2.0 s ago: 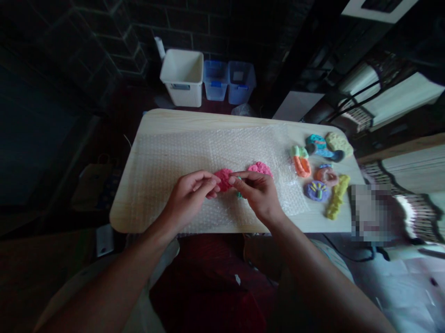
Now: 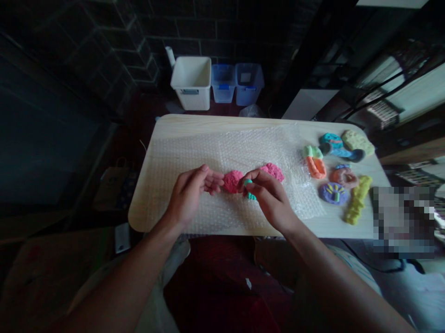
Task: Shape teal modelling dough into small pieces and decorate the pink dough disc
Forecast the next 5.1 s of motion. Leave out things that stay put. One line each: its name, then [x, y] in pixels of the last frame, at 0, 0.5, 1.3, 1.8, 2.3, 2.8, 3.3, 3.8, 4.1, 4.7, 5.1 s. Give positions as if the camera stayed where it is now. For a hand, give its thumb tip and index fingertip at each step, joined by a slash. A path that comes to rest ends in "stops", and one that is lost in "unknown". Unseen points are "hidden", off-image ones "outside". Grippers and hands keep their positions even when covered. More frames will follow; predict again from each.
large teal dough lump: hidden hidden [203, 185] [188, 174] [197, 184] [198, 189] [215, 200] [217, 209] [216, 205] [216, 214] [181, 173]
small teal dough ball: [248, 182] [244, 192] [247, 187] [224, 200] stops
left hand: [211, 165]/[224, 180] [212, 170]/[218, 178] [206, 190]/[210, 176] [193, 177]/[196, 174] [200, 187]/[203, 188] [200, 182]/[205, 182] [219, 187]/[220, 191] [222, 190]/[221, 203] [219, 188]/[221, 198] [231, 201]/[226, 203] [190, 175]/[187, 171]
right hand: [246, 182]/[243, 187] [244, 194]/[242, 189] [246, 177]/[246, 190] [224, 204]/[220, 202] [224, 204]/[218, 199] [227, 202]/[224, 194] [221, 210]/[215, 192] [223, 215]/[217, 209] [222, 210]/[218, 203] [226, 212]/[225, 209] [262, 169]/[263, 169]

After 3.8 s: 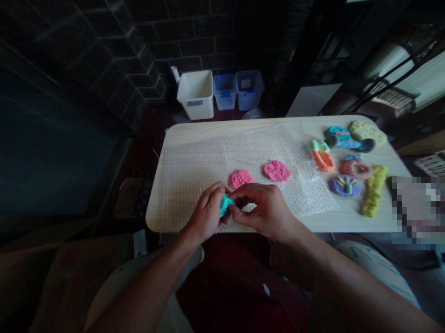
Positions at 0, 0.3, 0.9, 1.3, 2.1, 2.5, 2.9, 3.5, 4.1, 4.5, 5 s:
large teal dough lump: [225, 204] [224, 201] [225, 209] [191, 175] [218, 179] [227, 193] [226, 192] [200, 172] [219, 178] [219, 178] [215, 173]
small teal dough ball: hidden hidden hidden hidden hidden hidden hidden hidden [245, 186] [249, 183] [253, 179]
left hand: [229, 186]/[230, 200] [226, 185]/[229, 195] [238, 196]/[234, 199] [199, 176]/[196, 173] [217, 171]/[225, 167] [228, 177]/[231, 192] [223, 174]/[228, 191] [202, 167]/[204, 170] [222, 183]/[225, 172] [222, 180]/[224, 170] [220, 174]/[220, 167]
right hand: [231, 210]/[226, 204] [230, 204]/[226, 198] [234, 206]/[233, 204] [265, 163]/[267, 164] [246, 176]/[242, 179] [236, 193]/[229, 188] [236, 196]/[229, 196] [251, 170]/[249, 168] [236, 194]/[241, 188] [243, 183]/[246, 193] [256, 175]/[246, 177]

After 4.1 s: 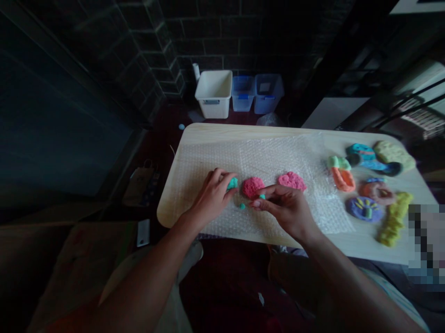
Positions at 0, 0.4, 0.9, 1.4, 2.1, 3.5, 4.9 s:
large teal dough lump: [232, 183] [233, 183] [231, 178] [244, 194] [243, 204] [220, 178] [232, 179]
small teal dough ball: [262, 197] [266, 194] [270, 190] hidden hidden [301, 190] [276, 185]
left hand: [235, 188]/[239, 178] [236, 185]/[239, 176] [236, 181]/[236, 172] [245, 182]/[249, 193] [244, 185]/[245, 208] [220, 168]/[218, 176] [233, 185]/[239, 170]
right hand: [252, 204]/[256, 197] [262, 194]/[261, 203] [274, 187]/[263, 187] [255, 198]/[251, 195] [253, 208]/[247, 204] [302, 163]/[296, 186] [276, 181]/[271, 184]

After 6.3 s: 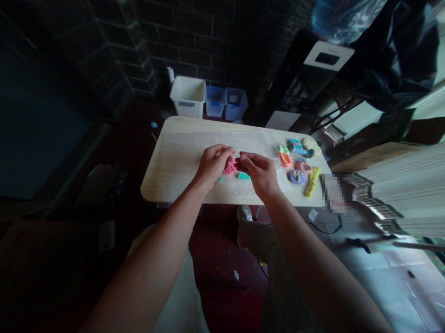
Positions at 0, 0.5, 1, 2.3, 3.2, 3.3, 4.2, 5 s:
left hand: [235, 149]/[234, 156] [231, 153]/[230, 155] [236, 133]/[231, 143] [231, 132]/[226, 138] [226, 140]/[226, 132] [225, 135]/[226, 132] [222, 138]/[225, 141] [232, 138]/[231, 137]
right hand: [241, 156]/[240, 155] [224, 157]/[223, 152] [235, 142]/[233, 137] [235, 136]/[228, 140] [226, 147]/[218, 136] [226, 147]/[220, 139] [227, 141]/[229, 142] [229, 145]/[222, 132]

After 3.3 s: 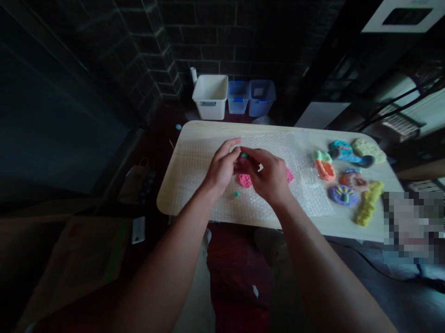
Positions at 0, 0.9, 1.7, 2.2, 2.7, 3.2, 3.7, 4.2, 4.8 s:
small teal dough ball: [243, 155] [253, 154] [245, 153] [241, 152] [251, 150] [262, 148] [252, 154] [248, 154] [242, 155]
left hand: [242, 146]/[243, 140] [238, 148]/[242, 152] [250, 149]/[249, 148] [245, 143]/[246, 155] [251, 147]/[246, 159] [229, 135]/[241, 153] [231, 140]/[240, 153] [231, 143]/[240, 152] [244, 151]/[249, 151]
right hand: [243, 161]/[236, 151] [244, 154]/[247, 153] [246, 158]/[238, 142] [254, 148]/[250, 144] [244, 159]/[239, 146] [260, 143]/[254, 145] [245, 153]/[245, 152] [248, 153]/[248, 156] [242, 160]/[246, 149]

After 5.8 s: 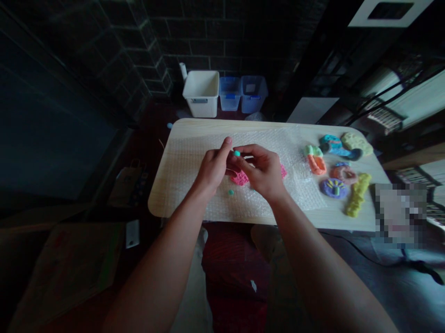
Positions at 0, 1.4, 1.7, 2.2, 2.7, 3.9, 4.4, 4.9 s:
small teal dough ball: [231, 192] [231, 192] [232, 186] [232, 174] [212, 157] [213, 151] [211, 151] [226, 156]
small teal dough ball: [237, 154] hidden hidden hidden [250, 170] [249, 173] [241, 170] [246, 165]
left hand: [236, 136]/[238, 159] [235, 201]/[234, 191] [232, 190]/[236, 188] [230, 177]/[235, 174] [211, 151]/[215, 159] [217, 146]/[221, 155] [216, 146]/[221, 154] [238, 165]/[233, 156]
right hand: [232, 158]/[232, 153] [265, 157]/[266, 168] [275, 154]/[274, 160] [267, 161]/[264, 162] [244, 173]/[243, 172] [238, 178]/[243, 177] [235, 175]/[235, 167] [247, 158]/[243, 163]

